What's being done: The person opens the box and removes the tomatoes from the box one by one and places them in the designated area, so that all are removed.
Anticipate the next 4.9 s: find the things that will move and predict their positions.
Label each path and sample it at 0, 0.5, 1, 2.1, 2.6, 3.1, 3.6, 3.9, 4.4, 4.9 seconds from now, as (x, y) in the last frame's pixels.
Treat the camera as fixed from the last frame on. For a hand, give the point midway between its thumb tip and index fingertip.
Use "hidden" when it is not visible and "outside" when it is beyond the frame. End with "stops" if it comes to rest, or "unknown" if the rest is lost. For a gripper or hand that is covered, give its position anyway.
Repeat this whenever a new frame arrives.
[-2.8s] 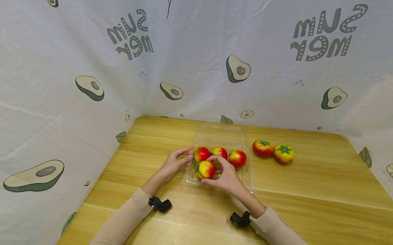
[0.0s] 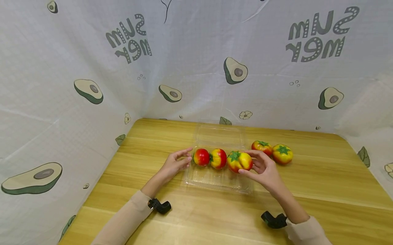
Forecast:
red and yellow tomato: (239, 161) (249, 160) (257, 159) (279, 157) (288, 158) (298, 155) (304, 152) (307, 150) stops
right hand: (251, 162) (261, 161) (268, 160) (293, 160) (302, 159) (313, 156) (320, 154) (323, 153) stops

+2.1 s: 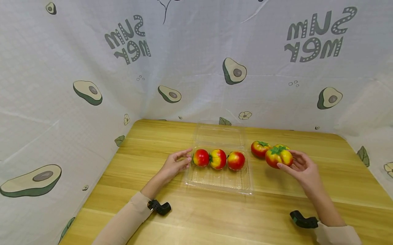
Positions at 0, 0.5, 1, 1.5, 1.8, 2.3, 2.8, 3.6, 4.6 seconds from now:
red and yellow tomato: (279, 157) (287, 158) (297, 155) (304, 151) (306, 150) (308, 149) (308, 150) (306, 152) (305, 153)
right hand: (292, 160) (302, 159) (312, 156) (320, 154) (322, 153) (324, 151) (323, 152) (320, 154) (319, 155)

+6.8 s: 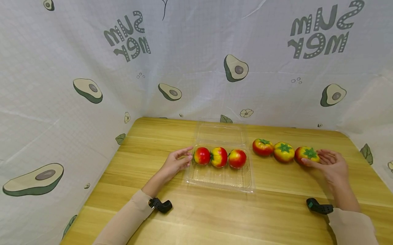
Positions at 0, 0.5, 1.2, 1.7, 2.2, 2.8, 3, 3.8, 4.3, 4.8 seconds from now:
right hand: (323, 154) (324, 149) (312, 144) (296, 143) (280, 144) (269, 146) (265, 147) (253, 151) (248, 154) (245, 155)

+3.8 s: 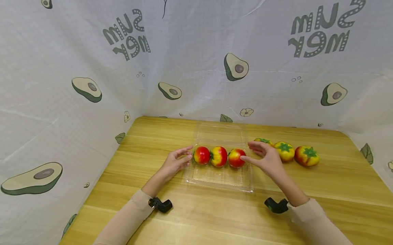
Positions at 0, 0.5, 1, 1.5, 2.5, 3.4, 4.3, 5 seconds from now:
right hand: (253, 151) (248, 153) (245, 154) (243, 156) (243, 157) (244, 157) (245, 155) (248, 152)

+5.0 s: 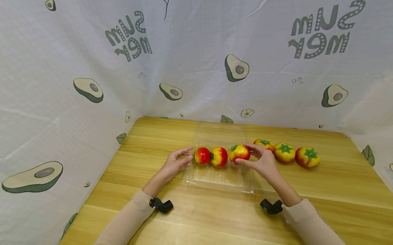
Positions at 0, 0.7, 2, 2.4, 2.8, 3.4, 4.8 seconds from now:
red and yellow tomato: (239, 154) (243, 152) (255, 152) (259, 153) (263, 154) (267, 157) (265, 162)
right hand: (249, 153) (254, 150) (267, 151) (271, 152) (276, 153) (281, 156) (278, 160)

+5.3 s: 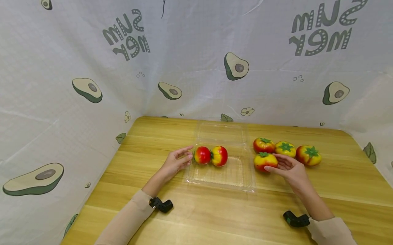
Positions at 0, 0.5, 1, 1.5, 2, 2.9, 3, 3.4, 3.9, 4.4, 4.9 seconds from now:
right hand: (278, 161) (278, 163) (279, 164) (281, 166) (280, 167) (280, 169) (281, 169) (283, 167) (285, 162) (282, 158) (272, 157)

